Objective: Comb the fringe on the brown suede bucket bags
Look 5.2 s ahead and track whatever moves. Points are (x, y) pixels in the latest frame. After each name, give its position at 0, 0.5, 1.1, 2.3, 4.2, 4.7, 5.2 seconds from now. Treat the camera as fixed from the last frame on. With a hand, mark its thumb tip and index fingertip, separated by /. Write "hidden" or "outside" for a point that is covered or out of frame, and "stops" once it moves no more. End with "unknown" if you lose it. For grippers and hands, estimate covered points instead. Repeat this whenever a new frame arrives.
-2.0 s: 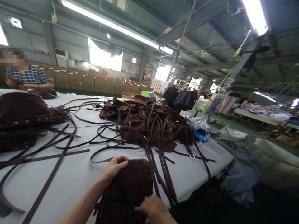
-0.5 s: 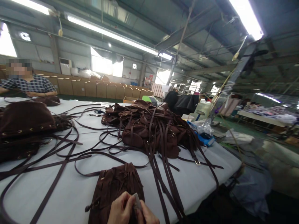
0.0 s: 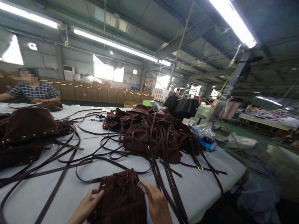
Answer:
brown suede fringed bucket bag: (121, 198) (123, 199) (120, 190) (127, 208) hidden hidden (118, 202)
small pale comb: (143, 188) (137, 202) (151, 186) outside hidden hidden (136, 213)
left hand: (104, 185)/(100, 190) (117, 190)/(124, 196) (112, 180)/(112, 174) (120, 180)/(123, 186) unknown
right hand: (147, 190)/(142, 186) (140, 208)/(136, 207) (155, 187)/(149, 188) outside unknown

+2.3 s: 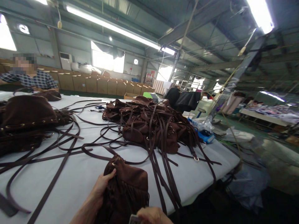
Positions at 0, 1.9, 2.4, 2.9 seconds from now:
brown suede fringed bucket bag: (125, 192) hidden hidden (117, 186)
small pale comb: (136, 219) hidden hidden (134, 196)

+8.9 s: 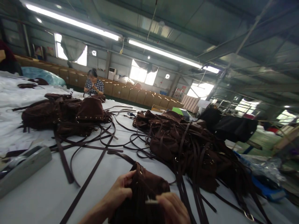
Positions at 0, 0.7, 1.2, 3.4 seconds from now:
brown suede fringed bucket bag: (142, 196) (137, 204) (134, 201) (140, 187)
small pale comb: (146, 203) (140, 195) (136, 213) (165, 197)
left hand: (133, 199)/(146, 172) (127, 198)/(141, 179) (121, 189)/(132, 173) (130, 166)/(133, 170)

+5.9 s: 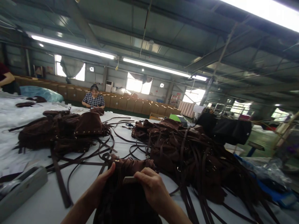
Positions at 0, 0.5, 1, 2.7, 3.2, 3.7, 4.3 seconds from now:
brown suede fringed bucket bag: (127, 194) (121, 184) (120, 186) (119, 200) (124, 216) (126, 209) (128, 208)
small pale comb: (132, 180) (147, 181) (159, 181) hidden (152, 212) (144, 210) (127, 223)
left hand: (118, 163)/(128, 167) (109, 157)/(118, 157) (94, 163)/(97, 155) (109, 169)/(119, 168) (109, 198)/(121, 200) (119, 180)/(129, 193) (122, 177)/(132, 191)

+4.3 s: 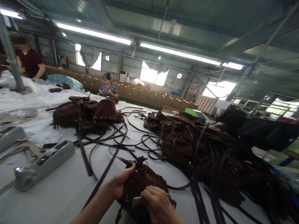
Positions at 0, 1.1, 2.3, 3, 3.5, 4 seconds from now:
brown suede fringed bucket bag: (142, 190) (141, 175) (137, 169) (141, 176) (143, 176) (133, 175)
small pale comb: (141, 202) (160, 191) (154, 177) (157, 180) (162, 185) (168, 191)
left hand: (137, 162)/(146, 176) (138, 154)/(143, 158) (139, 146)/(143, 152) (144, 149)/(148, 156) (136, 147)/(139, 153) (132, 172)/(137, 162)
right hand: (146, 199)/(144, 204) (165, 192)/(159, 189) (159, 180)/(154, 179) (157, 181)/(150, 179) unknown

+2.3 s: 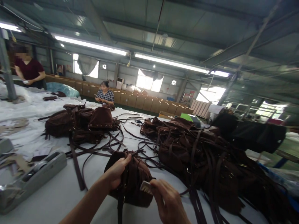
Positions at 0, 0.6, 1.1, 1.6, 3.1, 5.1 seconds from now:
brown suede fringed bucket bag: (131, 179) (135, 187) (138, 187) (126, 185) (129, 188) (131, 185)
small pale comb: (148, 187) (152, 190) (157, 195) (162, 201) (154, 200) (165, 192)
left hand: (134, 154)/(138, 161) (138, 158)/(142, 165) (130, 156)/(133, 161) (125, 183)/(131, 172) (131, 190)/(138, 173) (133, 165)/(133, 166)

